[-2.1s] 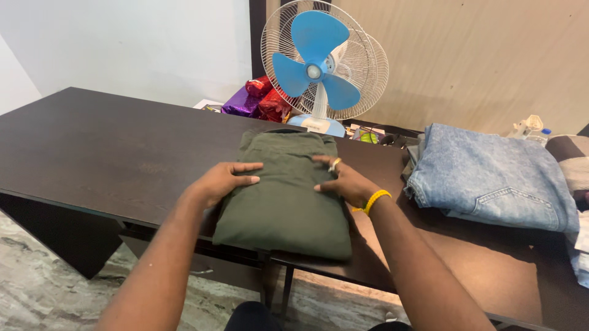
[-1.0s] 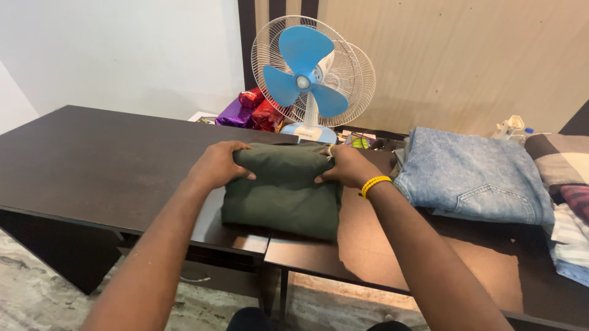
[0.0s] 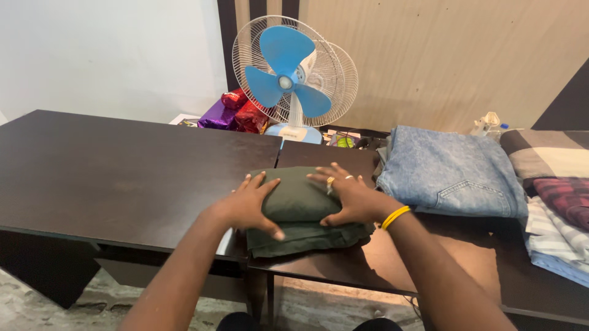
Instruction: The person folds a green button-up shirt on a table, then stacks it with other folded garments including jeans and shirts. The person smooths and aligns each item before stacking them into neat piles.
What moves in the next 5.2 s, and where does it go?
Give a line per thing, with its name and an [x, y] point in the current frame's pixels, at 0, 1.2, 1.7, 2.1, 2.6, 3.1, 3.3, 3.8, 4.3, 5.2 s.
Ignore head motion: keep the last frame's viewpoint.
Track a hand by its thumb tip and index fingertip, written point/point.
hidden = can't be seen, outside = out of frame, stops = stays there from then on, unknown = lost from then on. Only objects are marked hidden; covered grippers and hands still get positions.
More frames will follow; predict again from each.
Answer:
dark green folded garment: [302, 210] [321, 193] [319, 184] [285, 176] [283, 174] [230, 164] stops
light blue folded jeans: [451, 173] [451, 173] [451, 173] [451, 173] [448, 168] [408, 167] [386, 170] [373, 166] [329, 171] [309, 214]
grey folded trousers: [381, 156] [381, 156] [381, 156] [381, 156] [381, 156] [483, 187] [460, 180] [449, 178] [421, 168] [435, 178]
left hand: [282, 227]/[276, 177] [281, 202]/[271, 177] [285, 179]/[275, 175] [256, 164]/[234, 150] [333, 192]/[327, 177] [287, 175]/[283, 167] [309, 168]/[306, 181] [338, 172]/[337, 174] [293, 161]/[289, 159] [298, 166]/[300, 160]
right hand: [328, 221]/[313, 177] [318, 237]/[304, 198] [336, 221]/[311, 194] [413, 218]/[409, 167] [434, 200]/[417, 175] [394, 186]/[380, 161] [363, 192]/[348, 173] [361, 195]/[355, 179] [393, 207]/[402, 171] [460, 215]/[438, 194]

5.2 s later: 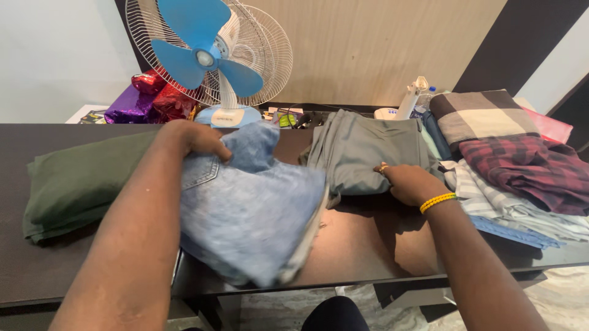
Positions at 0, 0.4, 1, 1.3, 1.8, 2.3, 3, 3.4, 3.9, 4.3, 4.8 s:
dark green folded garment: [85, 182] [85, 182] [49, 180] [65, 180] stops
light blue folded jeans: [250, 207] [252, 184] [226, 161] [230, 167] [205, 161] [193, 159] [193, 159] [193, 159] [193, 159] [193, 159] [186, 157]
grey folded trousers: [373, 154] [375, 161] [375, 161] [375, 161] [375, 158] [373, 129] [391, 181] [352, 188] [359, 212] [365, 182] [349, 192]
olive folded trousers: hidden hidden hidden hidden [310, 167] [354, 181] [339, 218] [290, 196] [292, 202] [282, 184] [280, 170]
left hand: [229, 157]/[233, 150] [227, 124]/[218, 119] [120, 164]/[130, 158] [202, 142]/[201, 131] [266, 180]/[272, 165] [301, 169]/[293, 175] [316, 193]/[322, 169] [296, 164]/[294, 163] [327, 210]/[324, 176] [299, 166]/[304, 150] [282, 164]/[261, 137]
right hand: [398, 187]/[378, 169] [300, 223]/[277, 170] [226, 206]/[215, 167] [313, 201]/[303, 158] [364, 190]/[349, 165] [400, 138]/[401, 98] [406, 144]/[396, 102] [387, 126]/[364, 127] [385, 138]/[384, 124] [369, 120]/[389, 114] [349, 150]/[364, 144]

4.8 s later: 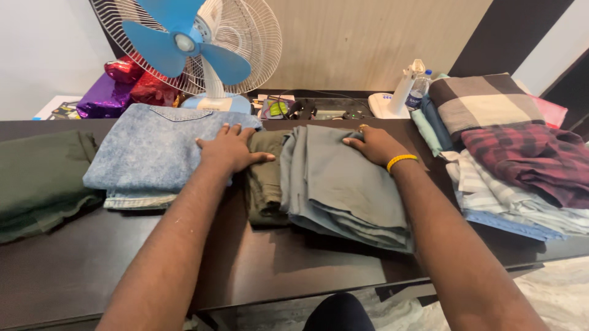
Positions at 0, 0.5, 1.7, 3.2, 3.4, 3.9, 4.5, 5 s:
light blue folded jeans: [166, 156] [123, 163] [140, 156] stops
grey folded trousers: [345, 187] [367, 183] [395, 158] [410, 163] stops
olive folded trousers: [267, 177] [267, 177] [267, 177] [267, 177] [267, 177] [267, 177] [267, 177] [272, 158]
pink and black plaid shirt: [529, 161] [529, 161] [529, 161] [582, 153] outside [450, 137] [369, 192] [380, 169]
left hand: [274, 160]/[251, 130] [240, 154]/[214, 134] [317, 167]/[304, 144] [526, 133]/[519, 131] [532, 131]/[530, 107] [361, 108]/[373, 96] [327, 192]/[335, 154] [279, 196]/[290, 159]
right hand: [345, 142]/[359, 136] [370, 131]/[383, 126] [353, 187]/[349, 157] [570, 144]/[577, 138] outside [471, 116]/[436, 108] [361, 169]/[377, 156] [388, 163]/[375, 156]

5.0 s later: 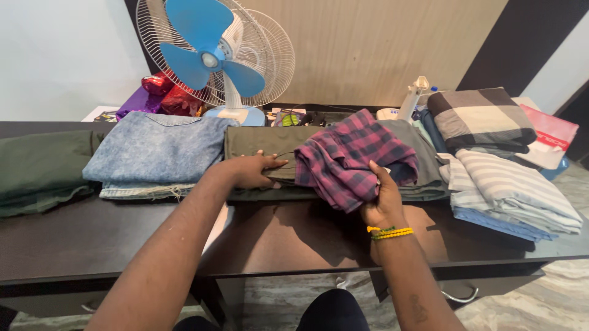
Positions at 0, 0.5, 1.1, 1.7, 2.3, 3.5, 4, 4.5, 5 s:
light blue folded jeans: [156, 154] [156, 154] [142, 142] [146, 130] [138, 102] [135, 149] [246, 148] stops
olive folded trousers: [271, 158] [248, 151] [281, 163] stops
pink and black plaid shirt: [354, 161] [319, 156] [192, 160] [143, 208] [160, 136] [163, 177] hidden hidden hidden
white and grey striped shirt: [508, 191] [508, 191] [508, 191] [508, 191] [508, 191] [508, 191] [508, 191] [508, 191] [515, 180]
left hand: [276, 192]/[288, 160] [269, 179]/[278, 166] [143, 186]/[156, 161] [139, 81]/[139, 75] [139, 59]/[146, 49] [142, 144]/[144, 136] [159, 151]/[148, 128] [246, 134]/[250, 127] [464, 161]/[457, 152]
right hand: [372, 161]/[363, 157] [341, 160]/[324, 155] [218, 163]/[217, 158] [173, 221]/[174, 228] [166, 153]/[159, 147] [181, 132]/[184, 122] [159, 166]/[163, 137] [242, 172]/[241, 167] [472, 205]/[492, 157]

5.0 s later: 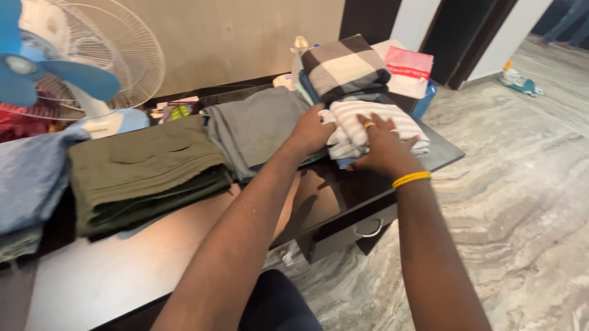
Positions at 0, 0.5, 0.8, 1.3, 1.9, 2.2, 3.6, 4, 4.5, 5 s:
white and grey striped shirt: [373, 129] [374, 120] [366, 124] [361, 107] [304, 53] [171, 167] outside outside outside outside
left hand: [337, 122]/[331, 114] [339, 106]/[335, 120] [329, 113]/[325, 120] [331, 92]/[332, 94] [240, 96]/[280, 106] [165, 123]/[220, 125] outside outside outside outside
right hand: [350, 161]/[355, 113] [387, 114]/[393, 100] [355, 139]/[373, 103] [384, 121]/[383, 89] [352, 63]/[358, 37] [248, 144]/[236, 124] outside outside outside outside

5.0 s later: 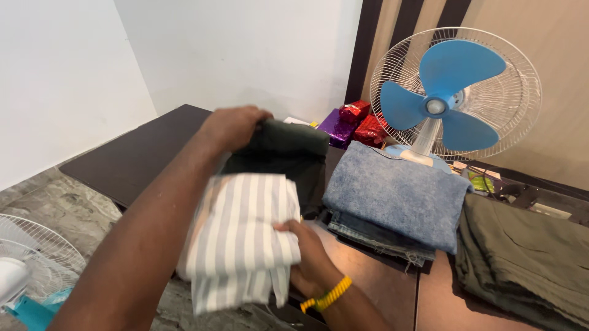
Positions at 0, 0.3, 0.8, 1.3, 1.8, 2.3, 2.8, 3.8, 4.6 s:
dark green folded garment: [281, 156] [290, 143] [278, 158] [256, 175] stops
olive folded trousers: [526, 257] [526, 257] [526, 257] [526, 257] [503, 252] [507, 243] [541, 218] [522, 245] [528, 240]
white and grey striped shirt: [244, 239] [254, 184] [254, 212] [366, 260] outside outside outside outside outside
left hand: [249, 125]/[269, 118] [255, 118]/[273, 112] [242, 153]/[255, 147] [319, 139]/[329, 144] [466, 295]/[511, 262] [509, 281]/[515, 266] [563, 177]/[567, 160] [511, 273]/[511, 230] [535, 199]/[552, 191]
right hand: [280, 225]/[271, 221] [276, 178]/[274, 175] [291, 199]/[289, 188] [443, 253]/[410, 235] outside outside outside outside outside

